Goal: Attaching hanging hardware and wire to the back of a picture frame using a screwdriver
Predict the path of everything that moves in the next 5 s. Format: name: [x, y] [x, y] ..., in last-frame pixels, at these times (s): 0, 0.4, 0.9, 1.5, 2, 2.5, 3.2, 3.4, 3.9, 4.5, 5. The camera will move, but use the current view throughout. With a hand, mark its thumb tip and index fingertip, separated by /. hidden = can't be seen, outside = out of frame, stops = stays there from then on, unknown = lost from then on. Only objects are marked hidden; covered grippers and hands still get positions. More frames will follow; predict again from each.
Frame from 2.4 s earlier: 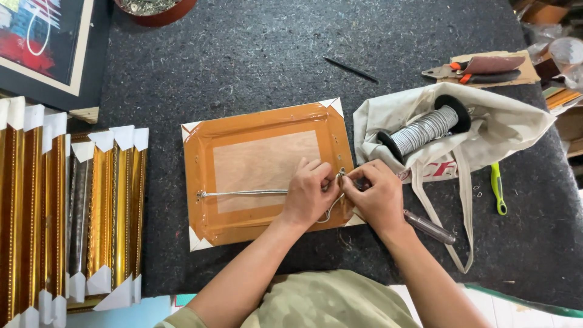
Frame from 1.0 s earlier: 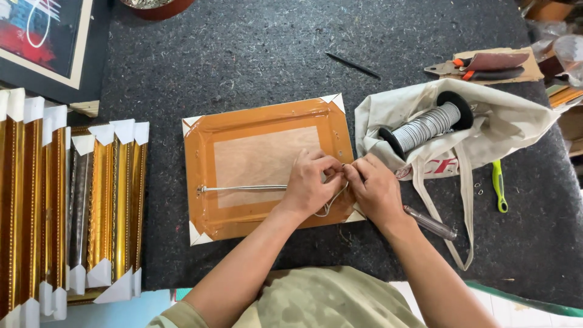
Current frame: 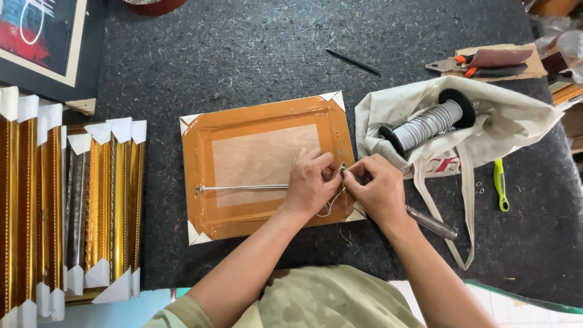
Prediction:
white hanging cord: [278, 187] [277, 187] [275, 186] [292, 189] [283, 201] [274, 211] [274, 209] [281, 204] [243, 206] [246, 208] [249, 206]
left hand: [337, 174]/[332, 174] [338, 171]/[334, 171] [337, 170]/[334, 161] [296, 204]/[291, 167] [282, 228]/[276, 189] [275, 217]/[276, 217] [288, 215]/[292, 212] [297, 207]/[298, 202] [307, 204]/[310, 202] [309, 202]/[314, 197] [311, 208]/[317, 200]
right hand: [347, 172]/[350, 173] [346, 165]/[343, 157] [352, 156]/[353, 157] [356, 173]/[350, 158] [377, 201]/[371, 206] [298, 215]/[301, 210] [300, 217]/[298, 215] [299, 213]/[295, 205] [309, 221]/[307, 186] [326, 210]/[321, 184] [318, 210]/[329, 197]

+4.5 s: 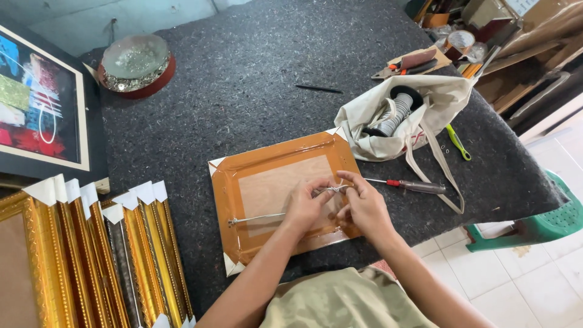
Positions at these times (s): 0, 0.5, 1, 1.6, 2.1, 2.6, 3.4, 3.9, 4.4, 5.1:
white hanging cord: [284, 214] [285, 213] [284, 208] [268, 200] stops
picture frame with brown taped back: [289, 196] [289, 196] [289, 196] [276, 189] stops
left hand: [332, 192]/[334, 187] [335, 196]/[338, 188] [332, 195]/[331, 192] [314, 193]/[311, 190] [309, 189]/[313, 188] [316, 188]/[313, 182] [316, 176]/[319, 175] [319, 180]/[321, 180] [321, 182]/[321, 182] [316, 180]/[322, 180]
right hand: [349, 190]/[337, 174] [343, 193]/[346, 182] [392, 181]/[388, 179] [349, 167]/[342, 170] [315, 196]/[310, 188] [322, 188]/[319, 185] [331, 193]/[323, 167] [332, 183]/[331, 169] [332, 185]/[330, 172] [335, 181]/[334, 169]

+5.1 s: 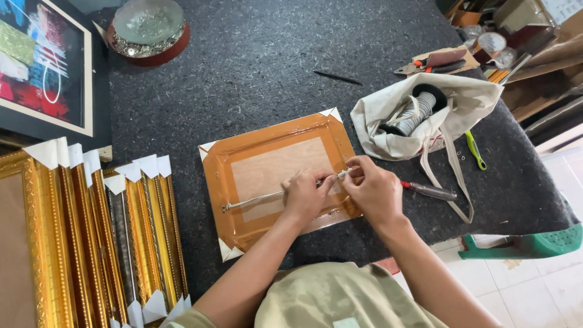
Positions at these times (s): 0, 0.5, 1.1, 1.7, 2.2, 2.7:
left hand: [332, 175]/[338, 175] [330, 185]/[331, 179] [328, 183]/[328, 180] [334, 181]/[330, 175] [334, 174]/[326, 163] [330, 176]/[334, 163]
right hand: [350, 178]/[350, 166] [352, 175]/[353, 179] [335, 187]/[331, 180] [340, 183]/[337, 177] [345, 189]/[348, 162] [343, 180]/[350, 172]

